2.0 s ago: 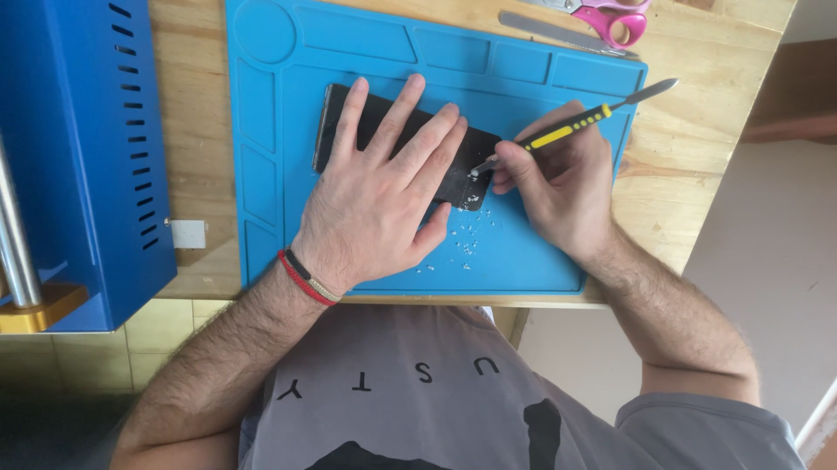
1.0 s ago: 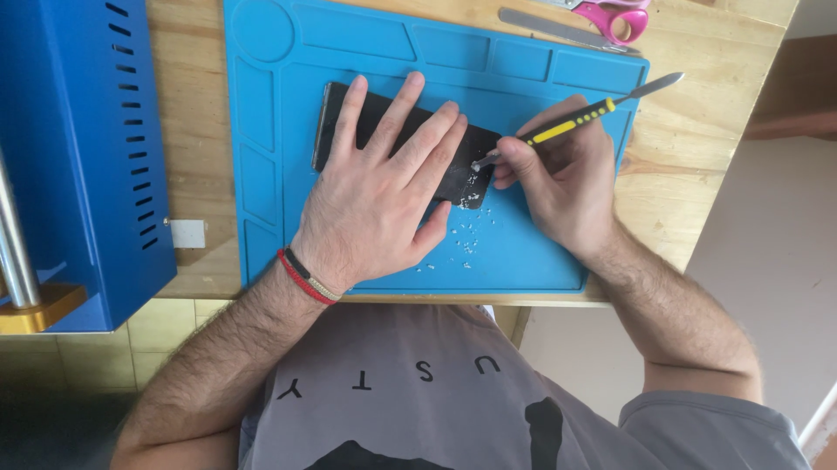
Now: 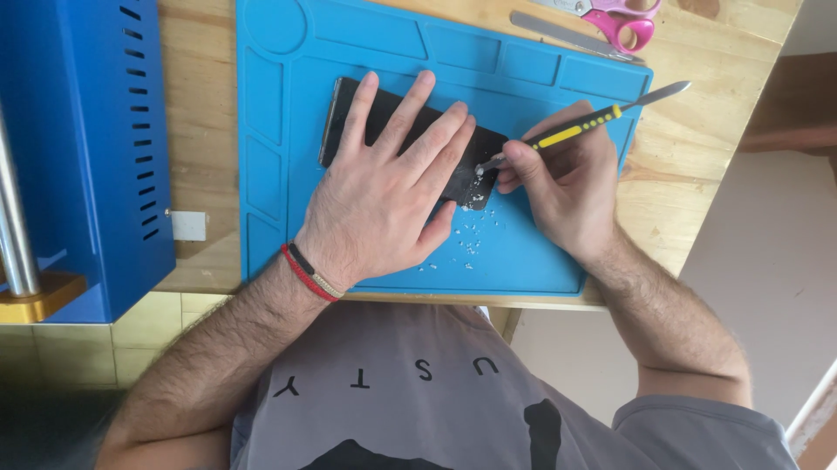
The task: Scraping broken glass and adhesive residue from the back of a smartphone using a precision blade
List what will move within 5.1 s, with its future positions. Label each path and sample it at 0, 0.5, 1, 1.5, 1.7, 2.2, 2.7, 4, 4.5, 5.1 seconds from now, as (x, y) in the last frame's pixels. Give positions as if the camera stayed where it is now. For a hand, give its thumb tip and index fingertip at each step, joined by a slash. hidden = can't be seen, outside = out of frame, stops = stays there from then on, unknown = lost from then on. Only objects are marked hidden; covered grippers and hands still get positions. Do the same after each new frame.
yellow and black scraping tool: (579, 127) (546, 157) (547, 155) (583, 121) (554, 147) (624, 113) (613, 114) (613, 111) (611, 115) (604, 117)
left hand: (456, 201)/(469, 121) (455, 202)/(467, 122) (456, 201)/(468, 121) (456, 201)/(469, 121) (455, 202)/(468, 122) (466, 209)/(475, 134) (491, 254)/(468, 222) (500, 243)/(456, 221) (482, 259)/(454, 242) (487, 227)/(444, 213)
right hand: (509, 144)/(530, 142) (484, 186)/(494, 197) (485, 185)/(495, 196) (512, 139)/(533, 135) (488, 172)/(499, 192) (556, 117)/(565, 111) (547, 117)/(550, 118) (545, 116)/(554, 116) (545, 119)/(554, 118) (537, 124)/(547, 121)

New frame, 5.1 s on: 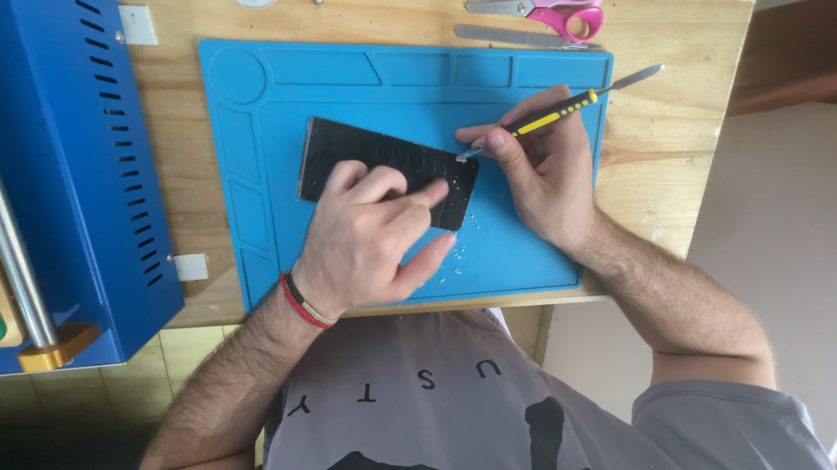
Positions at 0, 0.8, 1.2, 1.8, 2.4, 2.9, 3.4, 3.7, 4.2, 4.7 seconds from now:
yellow and black scraping tool: (557, 114) (556, 113) (555, 112) (556, 112) (555, 114) (567, 112) (524, 146) (529, 143) (523, 144) (536, 130)
left hand: (454, 236)/(416, 227) (465, 257)/(427, 246) (461, 261)/(420, 254) (443, 264)/(421, 261) (470, 257)/(436, 250) (434, 247)/(442, 203) (429, 216)/(437, 142) stops
right hand: (493, 130)/(505, 125) (493, 130)/(507, 125) (491, 131)/(506, 123) (491, 133)/(504, 125) (492, 134)/(504, 126) (501, 130)/(514, 124) (466, 194)/(491, 178) (465, 189)/(494, 174) (463, 188)/(491, 174) (472, 175)/(501, 160)

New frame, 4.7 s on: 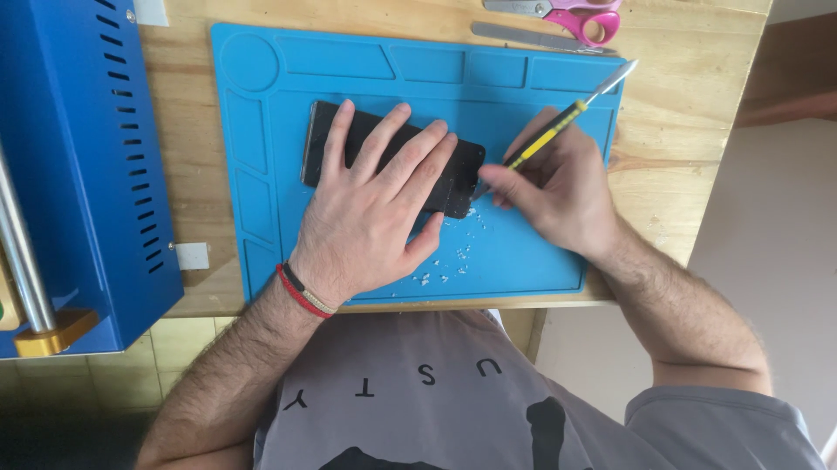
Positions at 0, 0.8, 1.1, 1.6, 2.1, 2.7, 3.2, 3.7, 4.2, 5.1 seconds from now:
yellow and black scraping tool: (551, 132) (546, 122) (542, 119) (541, 119) (521, 145) (509, 159) (555, 119) (530, 130) (515, 150) (522, 143)
left hand: (440, 215)/(450, 137) (428, 214)/(449, 143) (432, 214)/(447, 143) (432, 215)/(447, 143) (430, 211)/(446, 143) (432, 210)/(444, 144) (433, 211)/(454, 145) (434, 212)/(429, 131) stops
right hand: (483, 174)/(513, 160) (468, 154)/(505, 147) (465, 155)/(502, 144) (466, 155)/(502, 144) (454, 189)/(481, 174) (448, 204)/(470, 186) (497, 143)/(502, 140) (469, 158)/(490, 156) (461, 183)/(475, 181) (463, 174)/(479, 186)

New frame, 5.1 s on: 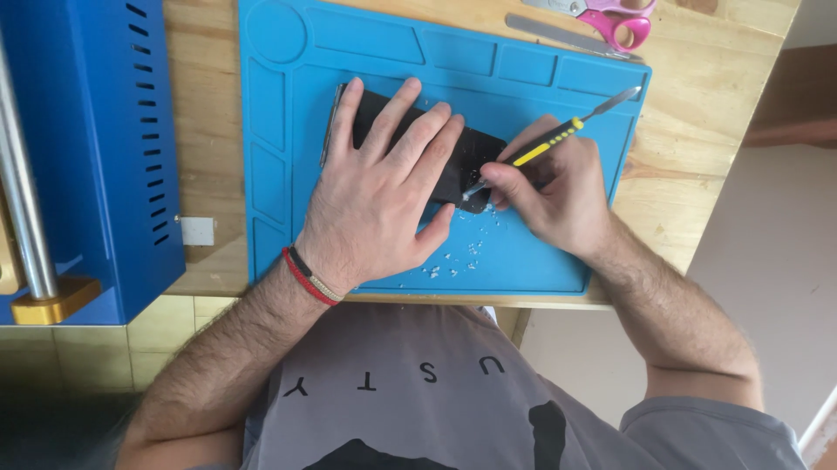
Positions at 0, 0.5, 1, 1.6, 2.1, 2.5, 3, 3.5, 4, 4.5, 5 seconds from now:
yellow and black scraping tool: (548, 142) (542, 149) (554, 138) (570, 119) (563, 129) (561, 131) (561, 131) (530, 167) (552, 138) (538, 157) (559, 131)
right hand: (486, 168)/(498, 182) (483, 179)/(492, 185) (491, 160)/(508, 161) (504, 138)/(521, 142) (496, 150)/(515, 152) (494, 153)/(512, 155) (496, 150)/(514, 154) (477, 194)/(485, 193) (487, 165)/(505, 163) (480, 183)/(493, 198) (494, 154)/(513, 156)

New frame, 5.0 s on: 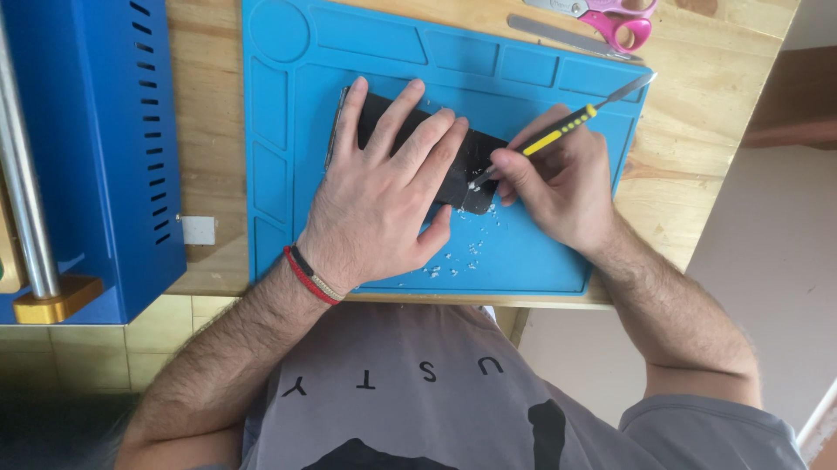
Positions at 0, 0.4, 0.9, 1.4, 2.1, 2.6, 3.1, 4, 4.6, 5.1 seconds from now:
yellow and black scraping tool: (560, 131) (569, 122) (551, 137) (542, 151) (531, 156) (590, 121) (561, 135) (602, 115) (547, 140) (541, 150)
left hand: (450, 204)/(459, 124) (449, 204)/(460, 125) (450, 205)/(459, 125) (448, 204)/(459, 124) (450, 203)/(458, 125) (449, 208)/(460, 124) (447, 208)/(465, 135) (450, 207)/(471, 115) (433, 204)/(435, 118) (432, 206)/(433, 123)
right hand: (494, 154)/(513, 155) (502, 140)/(517, 148) (487, 164)/(503, 167) (481, 178)/(494, 189) (473, 186)/(485, 186) (526, 136)/(537, 140) (496, 155)/(513, 159) (542, 127)/(550, 134) (484, 176)/(505, 169) (480, 188)/(495, 183)

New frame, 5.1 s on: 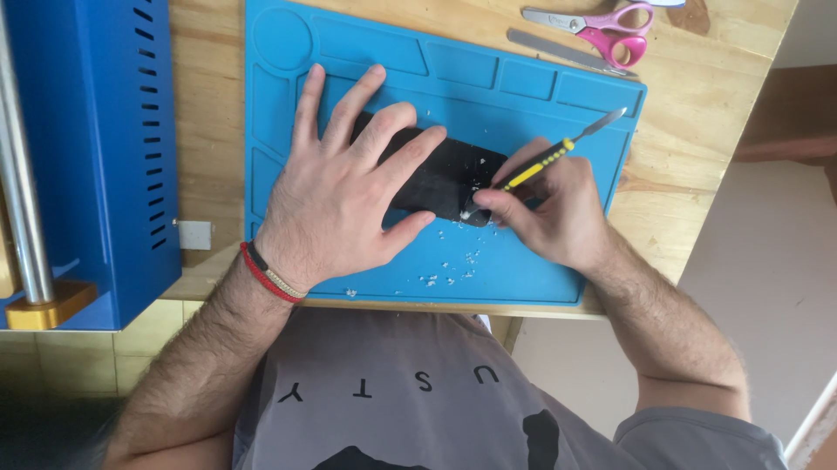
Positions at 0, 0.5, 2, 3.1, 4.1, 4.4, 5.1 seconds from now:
yellow and black scraping tool: (540, 163) (569, 135) (577, 131) (550, 151) (565, 137) (546, 154) (558, 148)
right hand: (480, 199)/(495, 194) (495, 160)/(523, 153) (504, 151)/(530, 148) (483, 180)/(505, 173) (492, 160)/(519, 158) (481, 183)/(500, 184) (488, 170)/(507, 172)

